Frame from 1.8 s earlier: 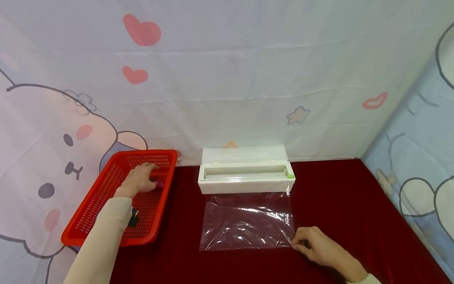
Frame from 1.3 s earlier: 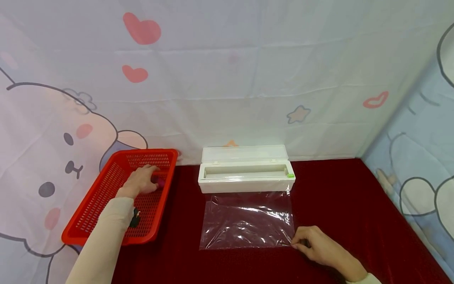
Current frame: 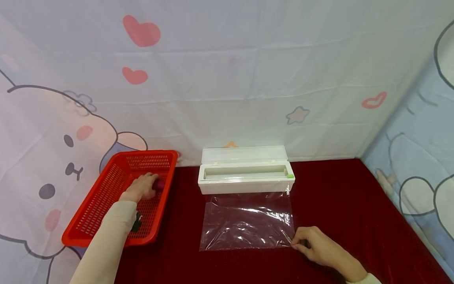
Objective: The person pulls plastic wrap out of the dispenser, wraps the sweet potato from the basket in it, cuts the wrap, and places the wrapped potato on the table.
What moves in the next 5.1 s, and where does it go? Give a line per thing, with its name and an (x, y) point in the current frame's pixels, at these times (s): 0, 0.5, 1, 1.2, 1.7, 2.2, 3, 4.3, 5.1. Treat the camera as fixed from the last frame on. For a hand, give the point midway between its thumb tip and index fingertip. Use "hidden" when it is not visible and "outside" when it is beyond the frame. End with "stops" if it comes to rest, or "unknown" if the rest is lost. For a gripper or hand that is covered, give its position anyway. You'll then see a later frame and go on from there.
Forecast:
purple sweet potato: (158, 185) (158, 187) (158, 187) (158, 187) (158, 185) (157, 184) (154, 183) (150, 177) (152, 175)
left hand: (161, 183) (162, 187) (161, 188) (161, 187) (160, 186) (161, 185) (160, 181) (155, 176) (156, 173)

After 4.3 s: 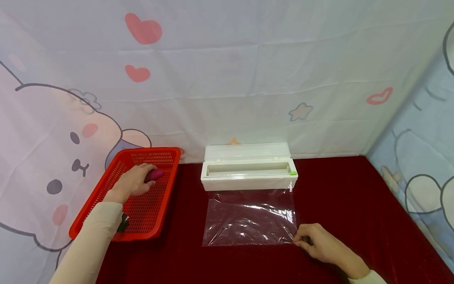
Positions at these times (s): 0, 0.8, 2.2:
purple sweet potato: (154, 174) (155, 172) (163, 169)
left hand: (159, 173) (160, 170) (168, 167)

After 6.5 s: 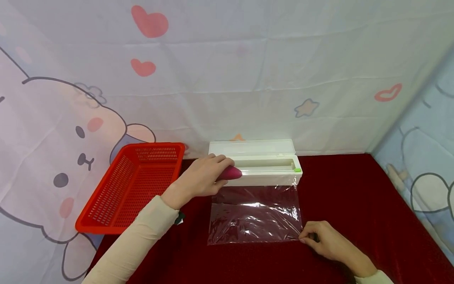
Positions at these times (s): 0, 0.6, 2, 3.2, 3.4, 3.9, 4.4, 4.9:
purple sweet potato: (228, 173) (236, 174) (249, 181) (254, 183) (254, 184) (255, 186) (255, 187) (257, 189)
left hand: (227, 172) (233, 172) (247, 180) (252, 181) (252, 182) (253, 183) stops

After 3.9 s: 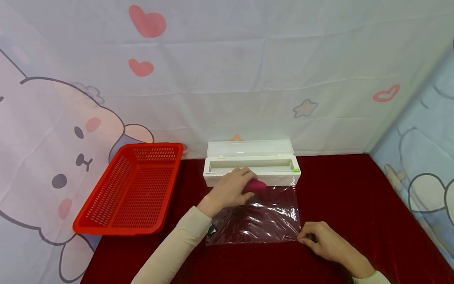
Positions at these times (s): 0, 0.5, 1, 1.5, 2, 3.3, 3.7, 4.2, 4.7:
purple sweet potato: (253, 186) (253, 187) (255, 189) (257, 193) (259, 196) (259, 201) (259, 201) (258, 200) (254, 200)
left hand: (252, 183) (251, 184) (253, 186) (253, 190) (255, 192) (255, 196) (255, 197) (254, 198) (245, 200)

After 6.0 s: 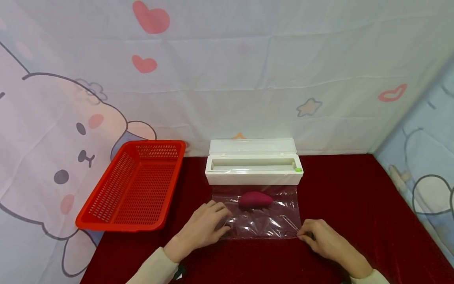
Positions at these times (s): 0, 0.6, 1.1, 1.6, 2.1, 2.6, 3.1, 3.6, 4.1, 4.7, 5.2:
left hand: (228, 217) (221, 225) (218, 228) (213, 231) (211, 232) (211, 227) (210, 223) (210, 222) (211, 220) (212, 215) (210, 211)
right hand: (291, 233) (291, 231) (292, 232) (292, 232) (292, 232) (292, 231) (294, 226) (294, 224) (294, 221) (296, 217) (296, 214)

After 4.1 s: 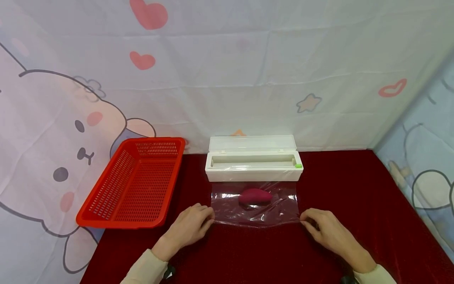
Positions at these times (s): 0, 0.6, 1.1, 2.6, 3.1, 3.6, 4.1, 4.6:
clear plastic wrap sheet: (255, 206) (255, 203) (255, 201) (255, 196) stops
left hand: (211, 217) (212, 212) (211, 208) (211, 192) (211, 187) (210, 184) (211, 181) (213, 180)
right hand: (294, 218) (296, 214) (295, 210) (296, 197) (294, 191) (292, 187) (292, 183) (291, 182)

